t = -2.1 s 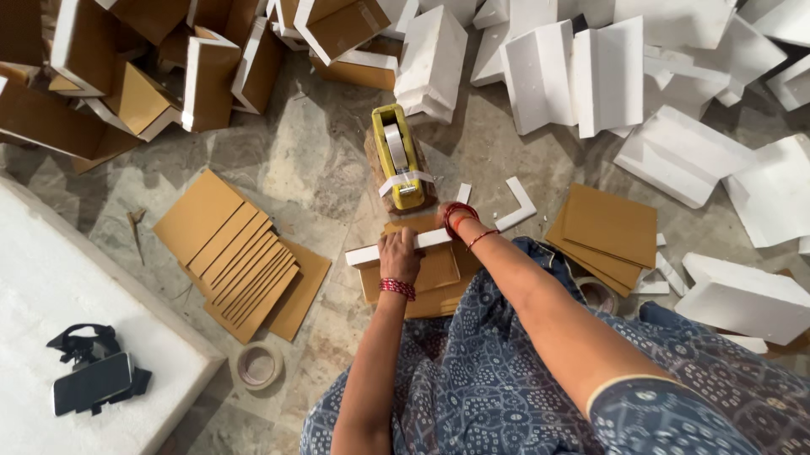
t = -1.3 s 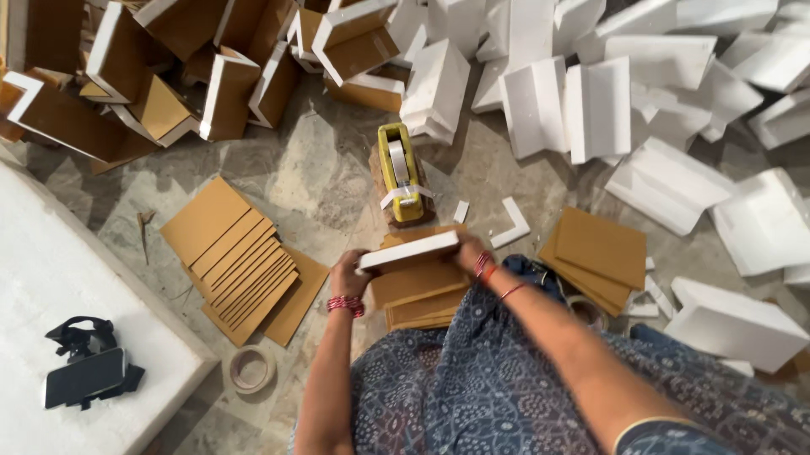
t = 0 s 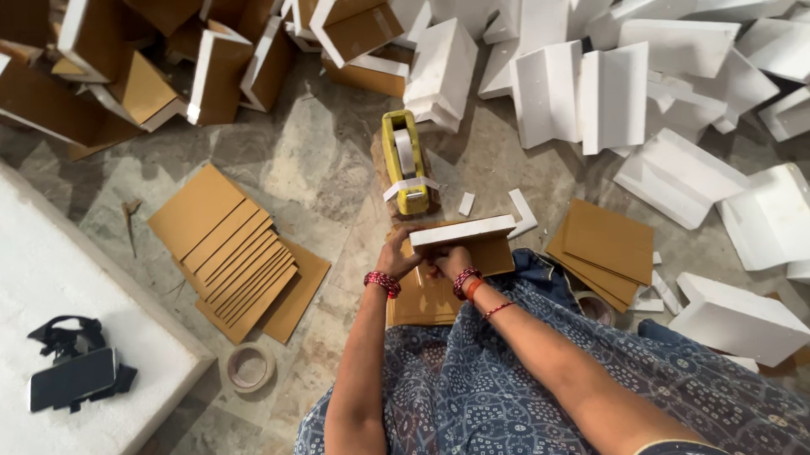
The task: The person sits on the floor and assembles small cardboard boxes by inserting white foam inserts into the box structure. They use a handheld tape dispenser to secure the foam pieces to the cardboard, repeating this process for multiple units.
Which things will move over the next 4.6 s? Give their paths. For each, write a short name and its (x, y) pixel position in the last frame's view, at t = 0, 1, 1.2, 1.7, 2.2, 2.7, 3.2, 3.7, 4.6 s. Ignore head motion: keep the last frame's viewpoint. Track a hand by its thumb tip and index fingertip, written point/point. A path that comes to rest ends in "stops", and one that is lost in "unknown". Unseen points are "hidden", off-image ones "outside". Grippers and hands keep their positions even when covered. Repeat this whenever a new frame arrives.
cardboard-covered foam corner piece: (463, 244) (464, 253) (463, 254) (462, 257) (449, 243) (401, 272) (398, 267) (399, 270) (406, 270)
left hand: (423, 255)/(418, 232) (429, 254)/(418, 247) (428, 253)/(414, 245) (422, 259)/(414, 246) (426, 248)/(417, 251) (411, 257)/(424, 236) (418, 256)/(422, 234) (421, 257)/(418, 240) (422, 263)/(420, 243)
right hand: (432, 259)/(427, 258) (412, 215)/(419, 223) (418, 233)/(428, 233) (428, 236)/(430, 222) (466, 234)/(478, 214) (450, 204)/(453, 203) (438, 252)/(440, 253) (432, 261)/(449, 253) (414, 207)/(416, 214)

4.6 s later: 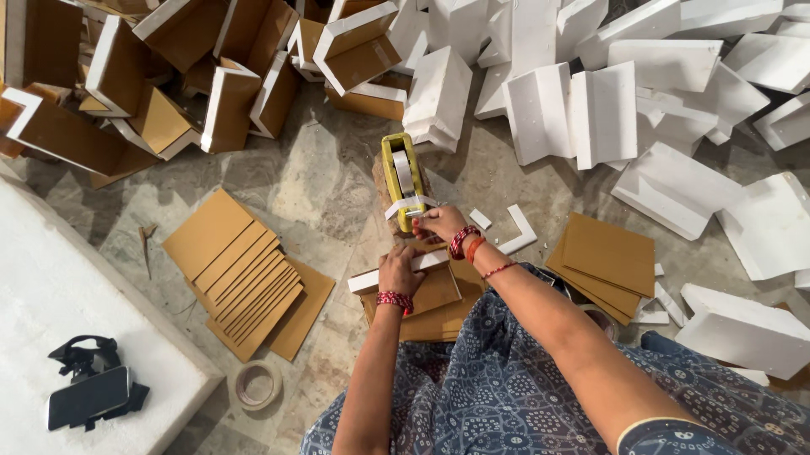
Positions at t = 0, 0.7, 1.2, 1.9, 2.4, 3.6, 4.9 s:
cardboard-covered foam corner piece: (408, 281) (405, 284) (407, 270) (453, 263) (462, 256) (462, 264) (465, 273)
left hand: (422, 273)/(420, 255) (428, 270)/(422, 252) (427, 261)/(421, 245) (426, 265)/(415, 248) (428, 262)/(421, 244) (415, 262)/(417, 258) (444, 276)/(433, 263)
right hand: (414, 219)/(416, 226) (427, 252)/(428, 250) (442, 256)/(436, 232) (452, 201)/(452, 194) (437, 259)/(437, 261) (434, 237)/(440, 240) (429, 242)/(436, 237)

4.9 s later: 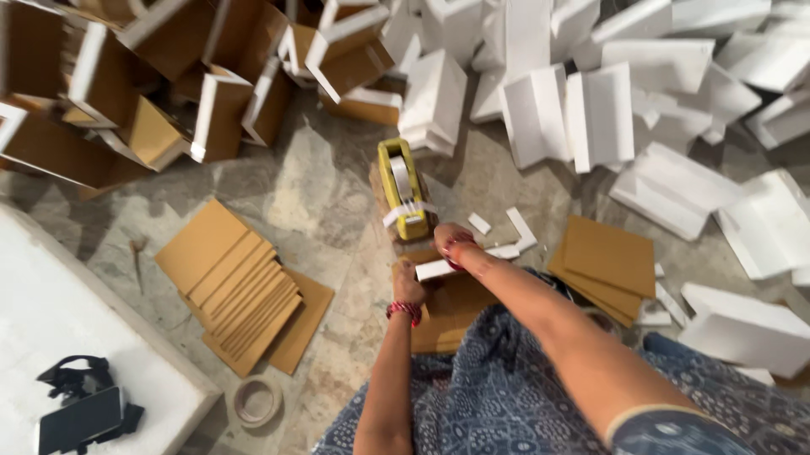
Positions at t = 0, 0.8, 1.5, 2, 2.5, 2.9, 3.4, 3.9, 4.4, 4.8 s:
white L-shaped foam piece: (432, 97) (432, 97) (432, 97) (564, 165) (644, 213) (604, 218) (444, 316) (429, 300) (429, 300) (443, 290)
brown creased cardboard sheet: hidden (448, 288) (448, 288) (448, 288) (448, 288) (448, 288) (416, 268) (422, 254) (411, 265) (422, 266)
left hand: (445, 280)/(433, 268) (420, 316)/(402, 291) (430, 304)/(388, 274) (431, 308)/(393, 277) (431, 296)/(410, 250) (426, 281)/(428, 238) (396, 268)/(392, 250) (397, 261)/(394, 252) (408, 293)/(407, 275) (413, 294)/(415, 274)
right hand: (428, 246)/(435, 240) (454, 30)/(451, 2) (462, 101)/(442, 113) (619, 158)/(605, 152) (667, 223)/(666, 215) (610, 240)/(605, 226) (448, 314)/(430, 278) (453, 284)/(437, 277) (437, 265)/(419, 251) (457, 267)/(446, 250)

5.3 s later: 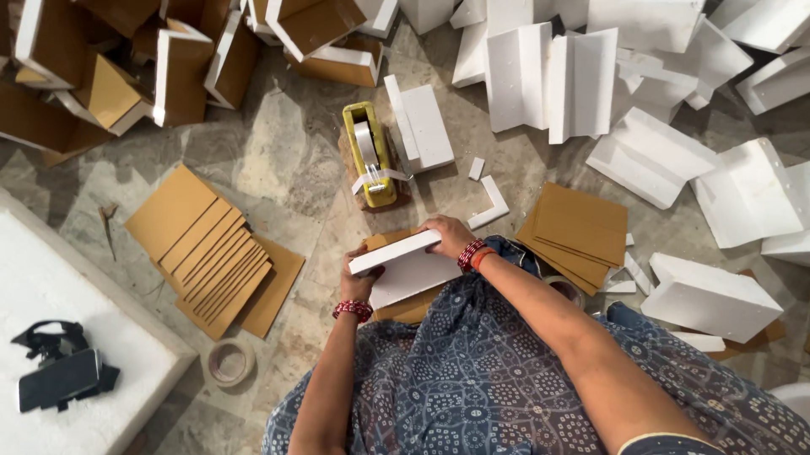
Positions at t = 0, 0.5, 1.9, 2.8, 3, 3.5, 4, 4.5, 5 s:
white L-shaped foam piece: (405, 264) (423, 256) (415, 250) (398, 250) (398, 243) (391, 237) (376, 236) stops
brown creased cardboard sheet: (390, 240) (403, 229) (390, 230) hidden hidden hidden hidden hidden hidden
brown creased cardboard sheet: (582, 224) (582, 224) (496, 239) (407, 279) (414, 267) (407, 262) (399, 258) stops
left hand: (384, 268)/(366, 251) (393, 252)/(390, 233) (392, 252)/(391, 227) (386, 266)/(388, 240) (380, 256)/(384, 234) (377, 248)/(377, 229) (390, 240)/(388, 221) (380, 243)/(385, 220) (381, 242)/(387, 222)
right hand: (427, 248)/(421, 230) (445, 239)/(433, 203) (514, 230)/(512, 212) (405, 263)/(398, 259) (419, 238)/(412, 217) (417, 229)/(412, 220) (410, 226)/(399, 219) (380, 175)/(393, 180) (417, 249)/(422, 246)

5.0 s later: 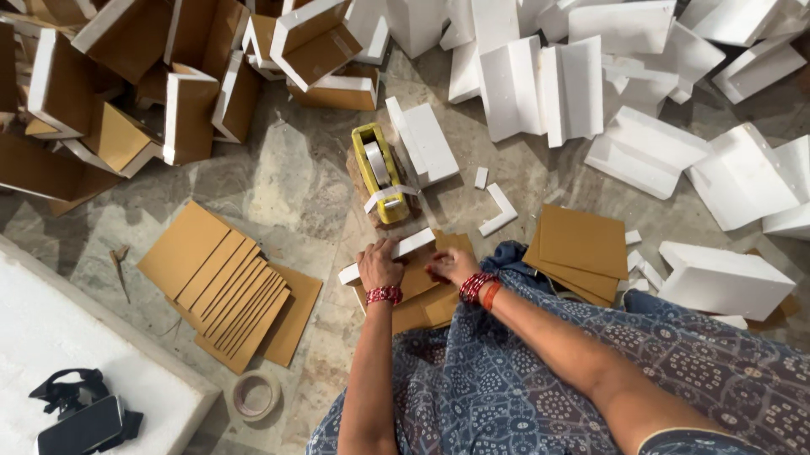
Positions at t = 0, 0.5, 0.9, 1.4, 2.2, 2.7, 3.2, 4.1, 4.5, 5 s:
white L-shaped foam piece: (395, 253) (394, 255) (394, 257) (393, 255) (401, 255) (402, 252) (427, 247) (447, 236) (448, 240) (452, 247)
brown creased cardboard sheet: (413, 277) (415, 276) (418, 277) (418, 272) (420, 277) (422, 276) (435, 274) (458, 258) (459, 262) (468, 267)
left hand: (394, 261)/(399, 241) (401, 261)/(400, 239) (404, 265)/(400, 244) (403, 262)/(401, 240) (411, 263)/(405, 245) (401, 261)/(405, 243) (396, 266)/(386, 252) (412, 262)/(407, 243) (413, 265)/(408, 246) (414, 269)/(412, 251)
right hand: (429, 264)/(433, 261) (433, 246)/(436, 239) (403, 209)/(402, 215) (395, 214)/(403, 216) (424, 237)/(423, 211) (423, 257)/(419, 229) (466, 250)/(452, 221) (425, 275)/(425, 278) (421, 280)/(423, 285) (424, 273)/(421, 276)

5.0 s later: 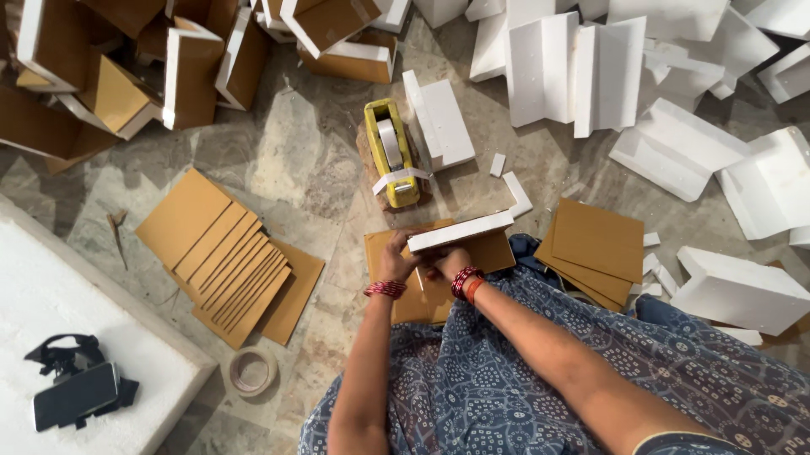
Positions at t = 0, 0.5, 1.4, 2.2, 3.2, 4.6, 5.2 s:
white L-shaped foam piece: (461, 233) (460, 232) (457, 233) (433, 203) (396, 240) (398, 248) (399, 246)
brown creased cardboard sheet: (476, 254) (455, 262) (449, 261) (435, 239) (414, 263) (420, 268) (421, 268)
left hand: (421, 253)/(419, 235) (426, 249)/(420, 241) (426, 251)/(414, 236) (410, 234)/(400, 221) (398, 247)/(405, 228) (405, 256)/(409, 235) (408, 251)/(410, 233)
right hand: (430, 258)/(426, 260) (408, 203)/(413, 207) (423, 230)/(434, 219) (447, 227)/(461, 208) (415, 203)/(424, 195) (401, 193)/(408, 202) (431, 223)/(431, 217)

